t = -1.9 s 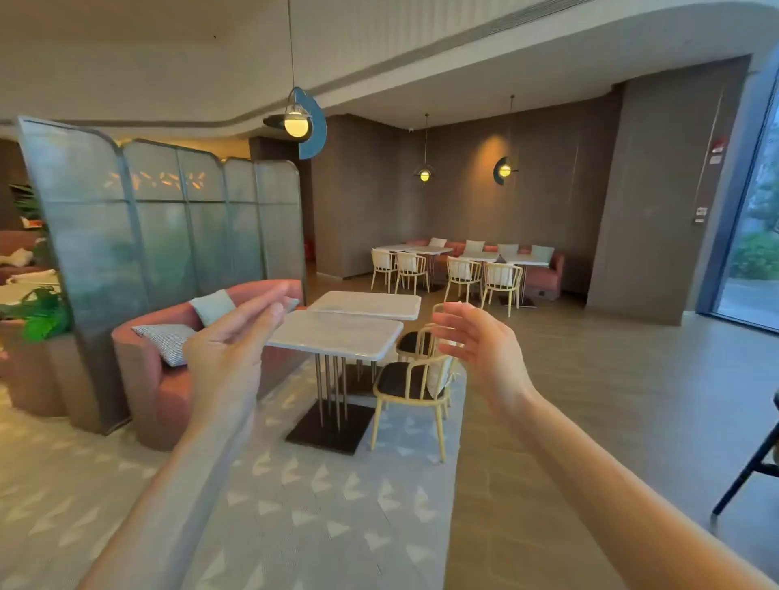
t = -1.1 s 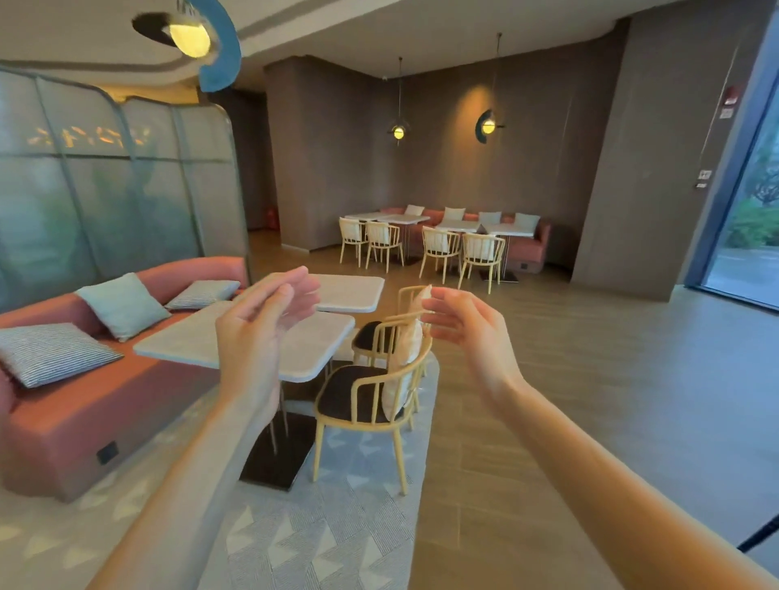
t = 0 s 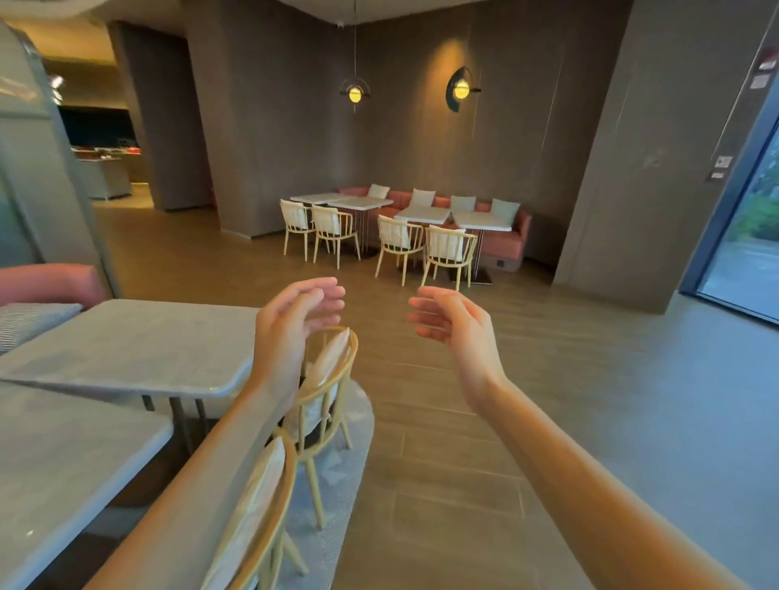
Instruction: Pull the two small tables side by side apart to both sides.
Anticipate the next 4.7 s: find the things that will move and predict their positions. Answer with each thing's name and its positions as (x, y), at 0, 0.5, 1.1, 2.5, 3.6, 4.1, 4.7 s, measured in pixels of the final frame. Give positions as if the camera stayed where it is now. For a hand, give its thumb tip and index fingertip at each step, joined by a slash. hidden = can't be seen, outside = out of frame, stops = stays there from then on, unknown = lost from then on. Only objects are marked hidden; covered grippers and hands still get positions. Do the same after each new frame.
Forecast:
small grey marble table: (146, 344) (146, 344) (146, 344) (146, 344) (146, 344) (170, 357) (161, 357)
left hand: (309, 295)/(332, 285) (419, 222)/(430, 218) (378, 216)/(380, 216) (285, 229)/(276, 231) (261, 308)/(261, 316) (259, 312)/(259, 322) (257, 316)/(256, 326)
right hand: (436, 296)/(415, 295) (471, 226)/(461, 227) (408, 214)/(402, 216) (260, 222)/(263, 225) (251, 307)/(246, 314) (250, 313)/(245, 316) (247, 317)/(242, 322)

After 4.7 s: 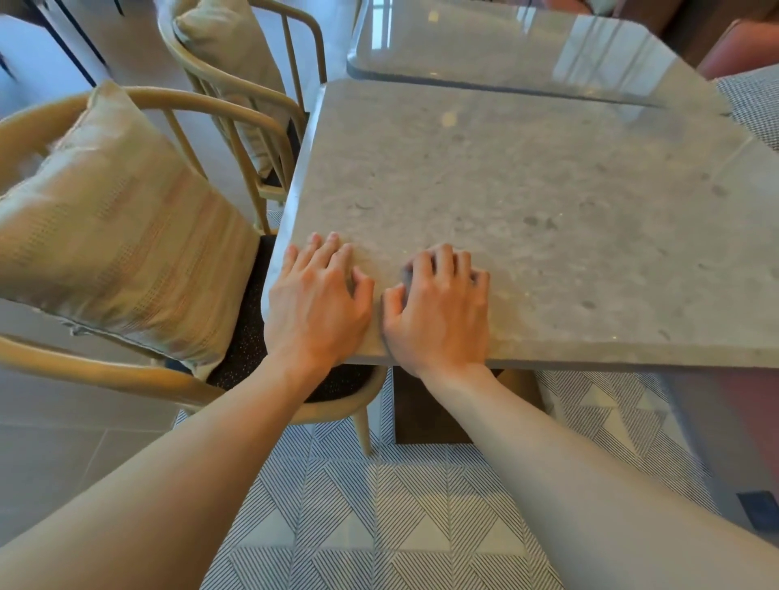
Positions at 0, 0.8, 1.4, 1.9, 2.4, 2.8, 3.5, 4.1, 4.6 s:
small grey marble table: (536, 213) (531, 206) (556, 204) (556, 204) (556, 204) (599, 212) (609, 229) (611, 192) (611, 192)
left hand: (354, 265)/(343, 248) (346, 239)/(340, 227) outside unknown
right hand: (403, 282)/(414, 274) (391, 258)/(404, 255) outside unknown

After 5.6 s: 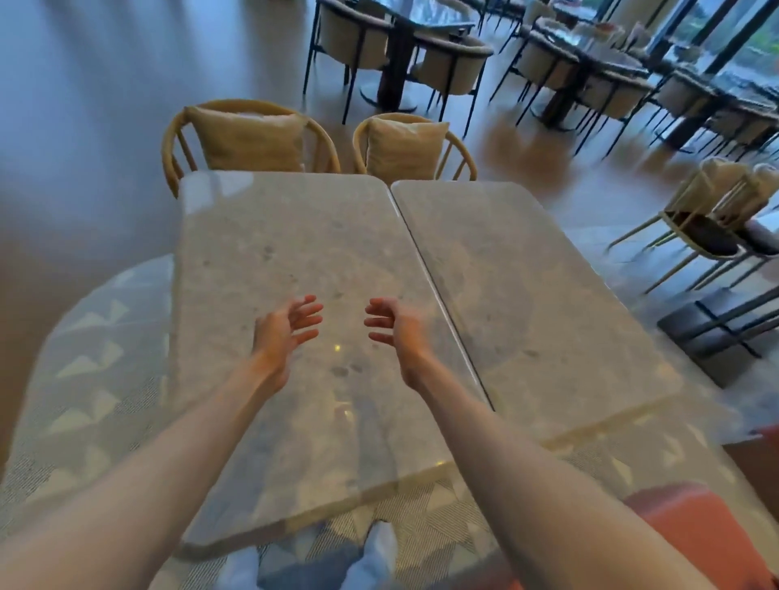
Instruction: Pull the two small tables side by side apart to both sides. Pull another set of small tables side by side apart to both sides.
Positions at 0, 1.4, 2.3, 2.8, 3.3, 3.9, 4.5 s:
small grey marble table: (310, 292) (319, 325) (323, 338) (318, 302) (318, 302) (318, 302) hidden
left hand: (299, 304)/(314, 301) (301, 489)/(311, 487) (308, 509)/(316, 508) (275, 439)/(287, 451) outside unknown
right hand: (382, 303)/(369, 305) (380, 466)/(382, 472) (386, 489)/(388, 489) (352, 415)/(354, 433) outside unknown

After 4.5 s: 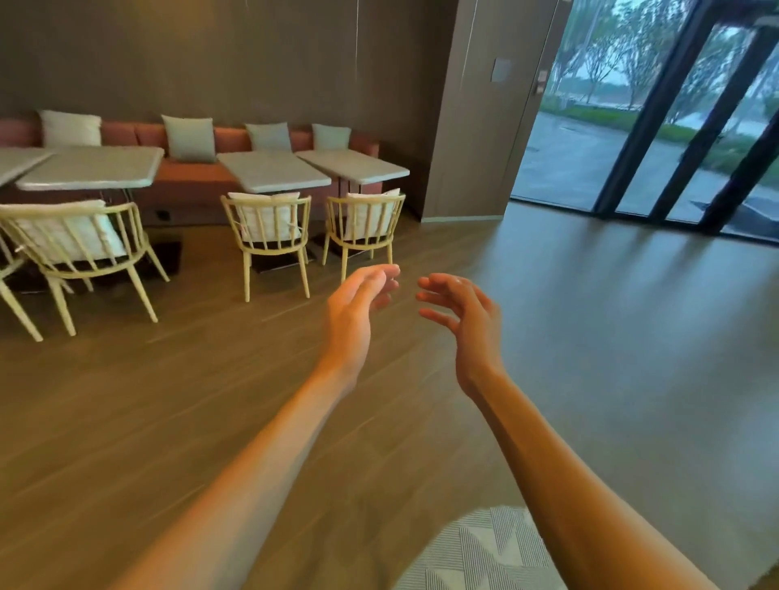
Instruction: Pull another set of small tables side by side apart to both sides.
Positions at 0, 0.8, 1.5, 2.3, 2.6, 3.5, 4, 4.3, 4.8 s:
left hand: (381, 274)/(402, 270) (409, 146)/(417, 149) (441, 130)/(446, 135) (437, 129)/(440, 130) (438, 123)/(441, 124) (412, 119)/(413, 118) (402, 133)/(400, 134) (400, 159)/(397, 162) (398, 167)/(397, 168)
right hand: (452, 279)/(428, 280) (437, 157)/(426, 159) (461, 136)/(454, 136) (451, 128)/(447, 129) (453, 122)/(450, 123) (420, 117)/(418, 119) (402, 123)/(403, 124) (399, 145)/(398, 149) (395, 165)/(389, 166)

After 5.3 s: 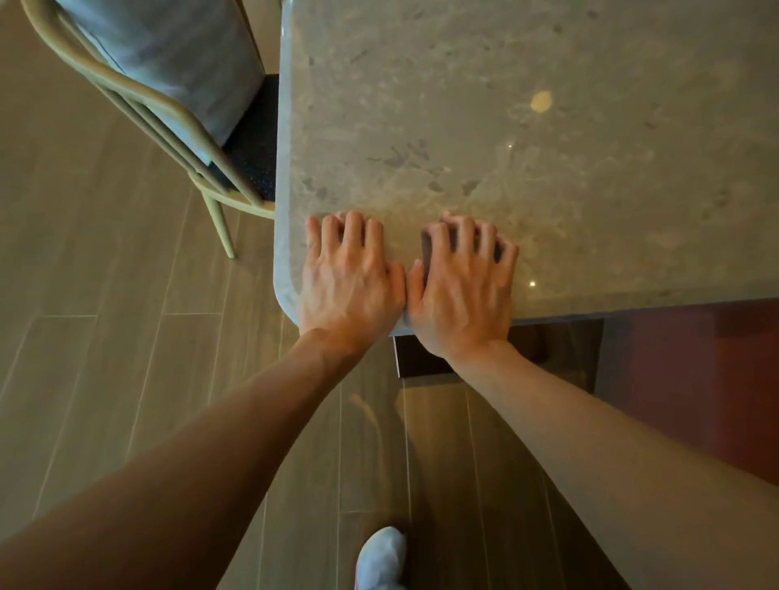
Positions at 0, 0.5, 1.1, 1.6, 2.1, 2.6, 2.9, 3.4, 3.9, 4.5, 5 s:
small grey marble table: (548, 122) (541, 121) (533, 117) (517, 110) (516, 112) (514, 110) (522, 117) (511, 104) (558, 118) (567, 148) (572, 141)
left hand: (385, 257)/(365, 252) (357, 215)/(345, 218) (350, 193)/(339, 195) (339, 163)/(333, 167) (335, 151)/(330, 152) (333, 144)/(328, 142) (335, 145)/(329, 142) (577, 186)/(565, 171) outside/(775, 186) outside/(756, 193) outside/(760, 191)
right hand: (420, 260)/(435, 240) (399, 225)/(415, 211) (391, 207)/(407, 199) (381, 181)/(397, 175) (379, 171)/(391, 166) (371, 163)/(383, 161) (374, 165)/(385, 162) (628, 183)/(631, 166) outside outside outside

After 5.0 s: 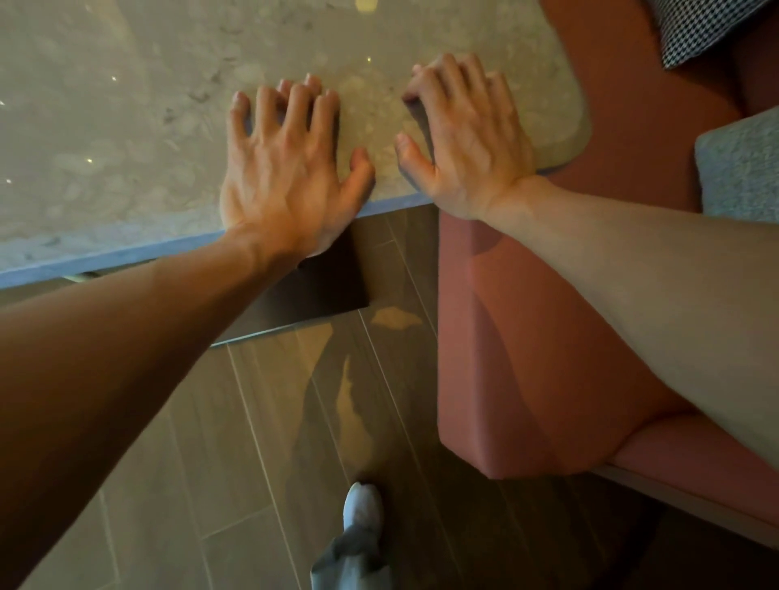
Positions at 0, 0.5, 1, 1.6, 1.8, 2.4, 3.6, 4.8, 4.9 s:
small grey marble table: (207, 67) outside stops
right hand: (399, 135)/(417, 97) outside unknown

